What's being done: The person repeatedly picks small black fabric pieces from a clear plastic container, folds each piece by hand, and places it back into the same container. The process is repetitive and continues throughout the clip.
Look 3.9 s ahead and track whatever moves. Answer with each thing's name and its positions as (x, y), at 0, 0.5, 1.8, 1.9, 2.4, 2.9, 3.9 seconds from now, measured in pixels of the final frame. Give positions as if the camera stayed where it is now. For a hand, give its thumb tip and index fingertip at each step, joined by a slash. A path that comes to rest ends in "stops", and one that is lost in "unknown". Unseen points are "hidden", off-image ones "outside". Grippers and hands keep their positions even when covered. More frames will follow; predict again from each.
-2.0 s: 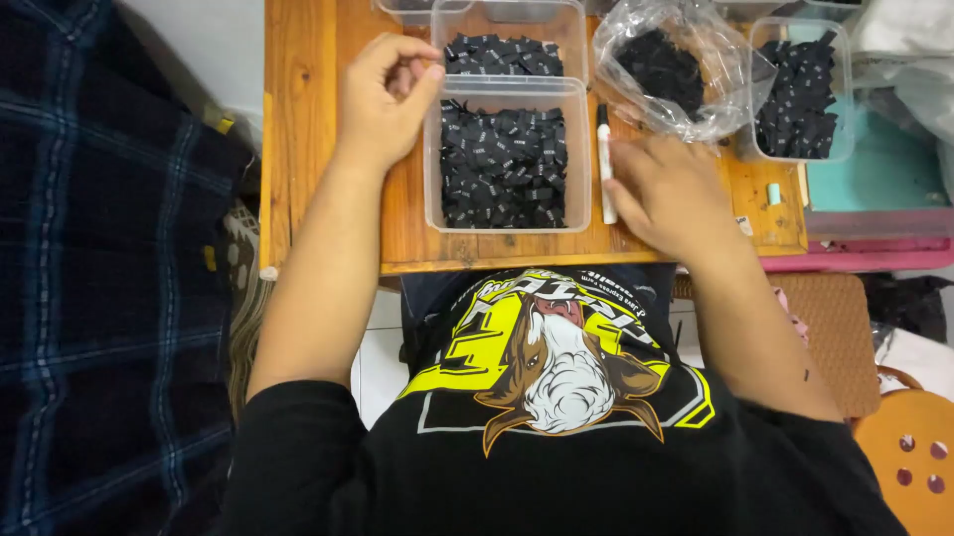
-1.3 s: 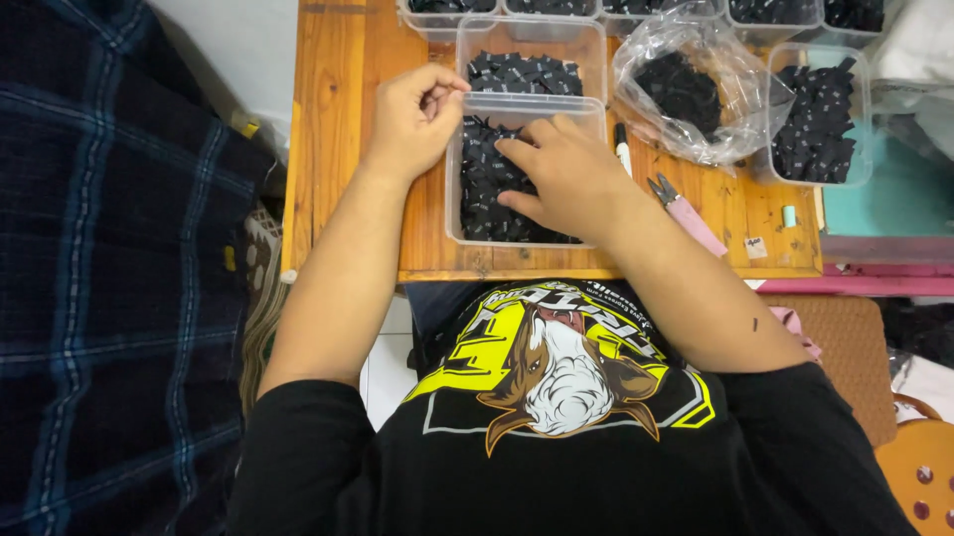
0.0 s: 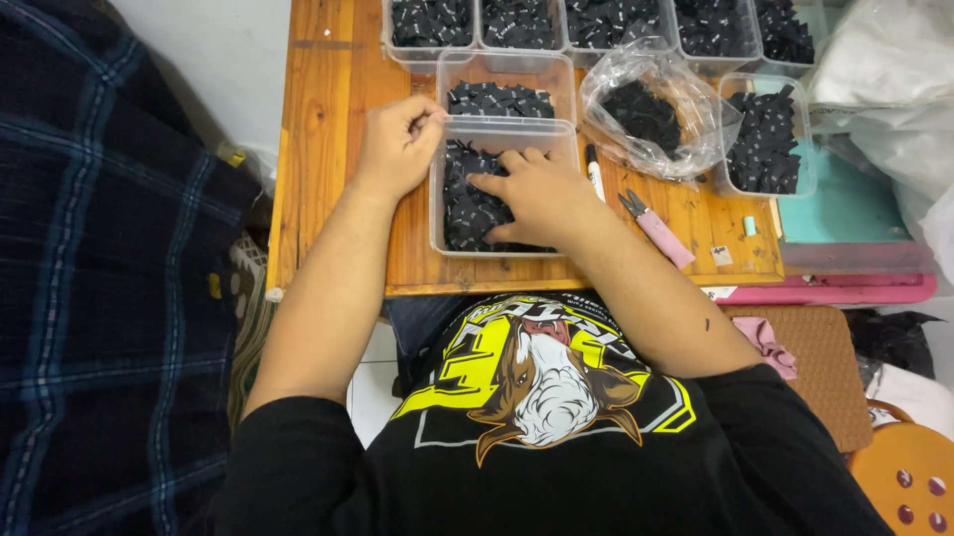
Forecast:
right hand: (490, 239)/(471, 179) (499, 228)/(472, 182) (505, 217)/(480, 190) stops

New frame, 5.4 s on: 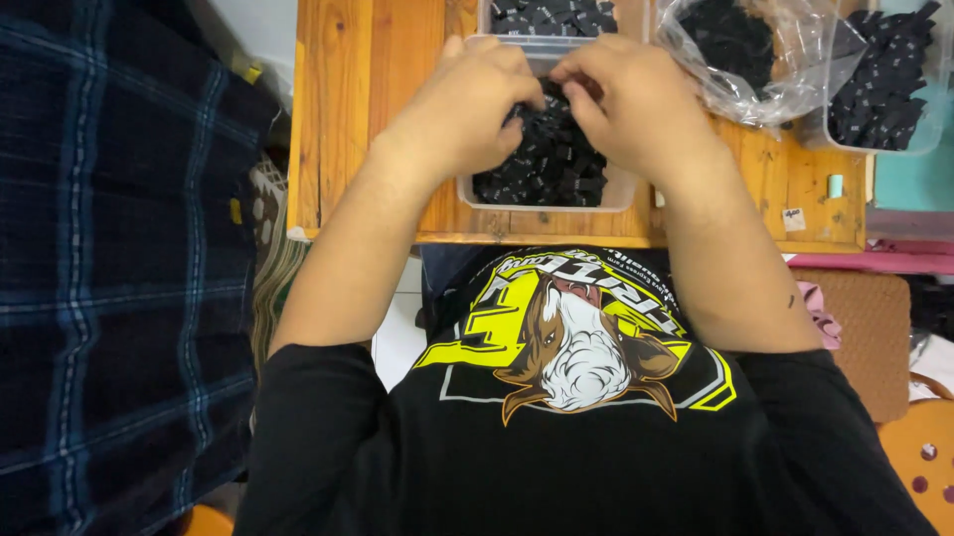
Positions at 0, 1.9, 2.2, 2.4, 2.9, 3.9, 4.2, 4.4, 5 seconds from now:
right hand: (576, 88)/(559, 78) (552, 62)/(544, 81) (513, 110)/(512, 90) (514, 120)/(512, 82) (588, 100)/(576, 87) (638, 96)/(629, 82) (653, 95)/(638, 80) stops

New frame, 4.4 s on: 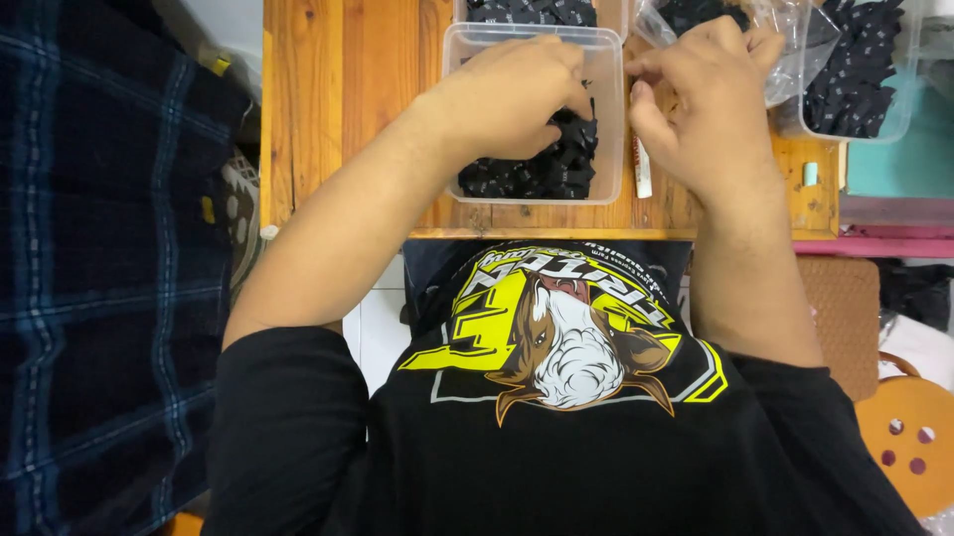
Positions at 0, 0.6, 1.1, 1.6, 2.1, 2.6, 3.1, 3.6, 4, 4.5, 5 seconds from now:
small bunch of black fabric labels: hidden hidden hidden hidden (585, 97) (578, 84) (575, 67) (567, 73) (540, 46) (564, 87) (567, 103)
left hand: (551, 133)/(586, 116) (553, 135)/(578, 119) (571, 145)/(580, 131) (575, 134)/(573, 127) (576, 102)/(578, 95) (576, 94)/(570, 96) (567, 79)/(566, 101) (565, 84)/(564, 83) (541, 40)/(530, 41) (555, 85)/(568, 78) (558, 103)/(550, 80)
right hand: (645, 92)/(631, 79) (639, 92)/(627, 82) (640, 92)/(629, 83) (639, 92)/(625, 81) (600, 117)/(597, 91) (582, 102)/(592, 94) (574, 88)/(580, 96) (565, 93)/(577, 104) (590, 74)/(598, 65) (570, 114)/(567, 31) (560, 128)/(549, 70)

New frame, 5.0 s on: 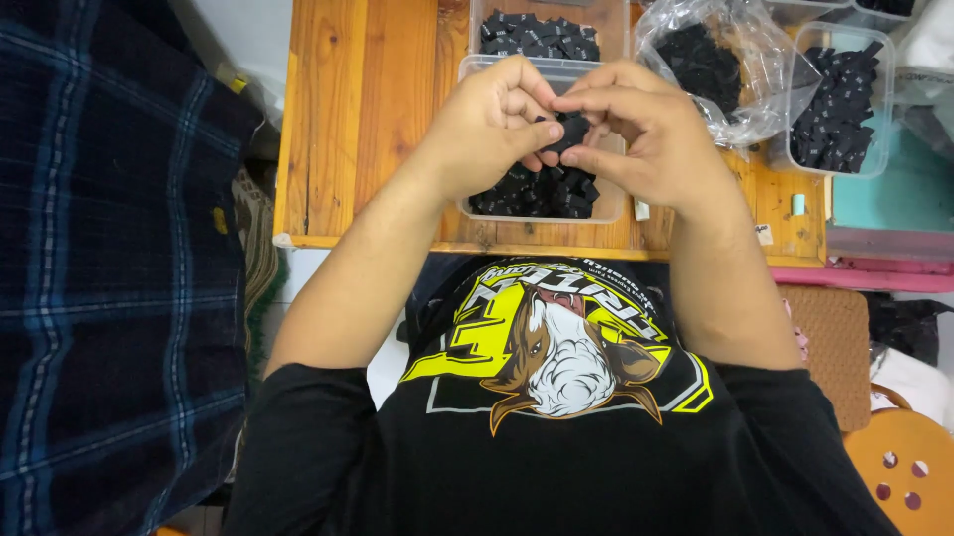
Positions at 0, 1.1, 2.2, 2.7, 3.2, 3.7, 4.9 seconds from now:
left hand: (561, 131)/(555, 110) (569, 148)/(563, 122) (564, 135)/(573, 119) (558, 129)/(566, 116) (538, 112)/(574, 102) (545, 113)/(574, 87) (547, 120)/(551, 59)
right hand: (562, 154)/(554, 101) (570, 137)/(575, 122) (589, 141)/(596, 115) (576, 149)/(581, 111) (574, 138)/(580, 115) (570, 135)/(577, 109) (566, 138)/(567, 123)

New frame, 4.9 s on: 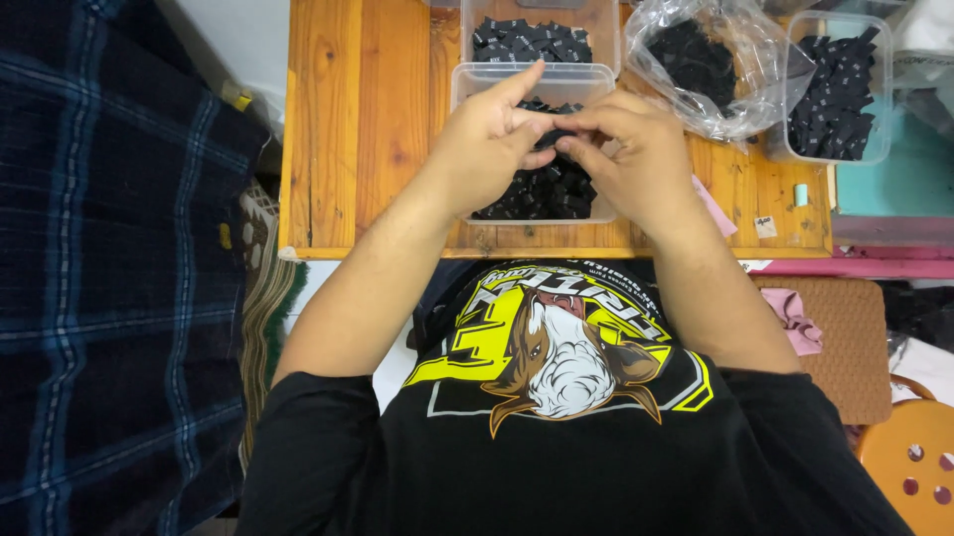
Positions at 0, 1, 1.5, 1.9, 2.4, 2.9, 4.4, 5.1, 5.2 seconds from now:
small bunch of black fabric labels: (550, 138) (551, 103) (549, 124) (549, 122) (545, 127) (546, 127) (543, 127) (492, 116) (496, 116)
left hand: (540, 122)/(542, 61) (559, 98)/(546, 59) (551, 109)/(557, 87) (551, 116)/(565, 96) (538, 108)/(569, 82) (539, 111)/(567, 98) (534, 106)/(564, 97) (483, 67)/(508, 69) (471, 58)/(513, 68)
right hand: (560, 138)/(560, 124) (564, 115)/(564, 112) (545, 155)/(551, 122) (544, 156)/(549, 131) (541, 153)/(554, 126) (544, 151)/(561, 125) (545, 143)/(558, 130) (585, 99)/(590, 85) (569, 114)/(577, 90)

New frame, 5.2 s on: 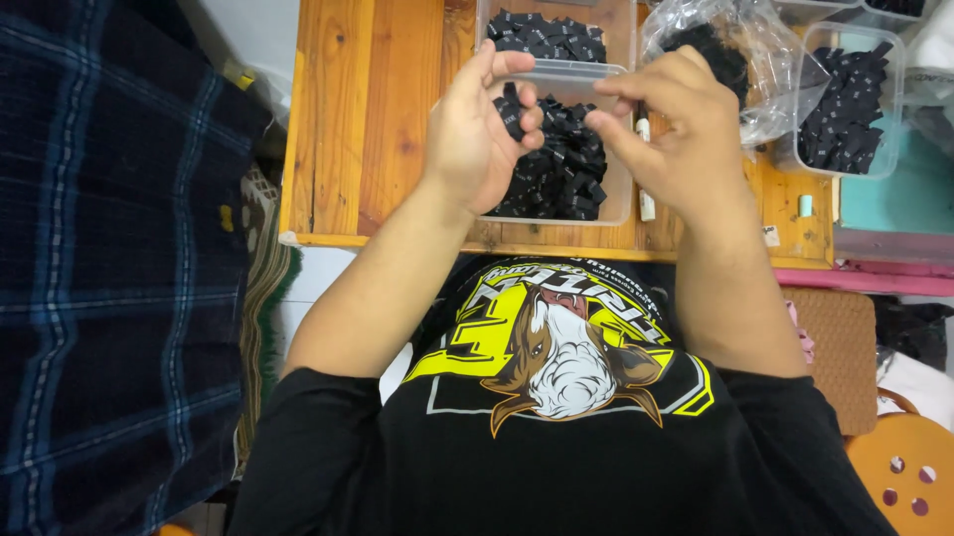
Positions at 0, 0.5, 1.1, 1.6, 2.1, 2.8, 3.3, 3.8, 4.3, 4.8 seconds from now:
small bunch of black fabric labels: (510, 112) (547, 126) (555, 119) (583, 116) (576, 119) (584, 122) (582, 128) (561, 136) (550, 132) (559, 130)
left hand: (488, 51)/(530, 64) (529, 76)/(561, 68) (552, 94)/(561, 98) (570, 115)/(564, 122) (579, 137)/(573, 114) (569, 125)/(573, 111) (577, 139)/(580, 114) (576, 146)/(575, 92) (564, 141)/(568, 102) (566, 137)/(567, 122)
right hand: (585, 113)/(594, 90) (545, 145)/(543, 126) (557, 122)/(561, 107) (570, 120)/(576, 104) (581, 117)/(585, 93) (586, 127)/(592, 107) (591, 137)/(596, 118) (579, 135)/(581, 123) (681, 69)/(680, 74) (687, 82)/(689, 61)

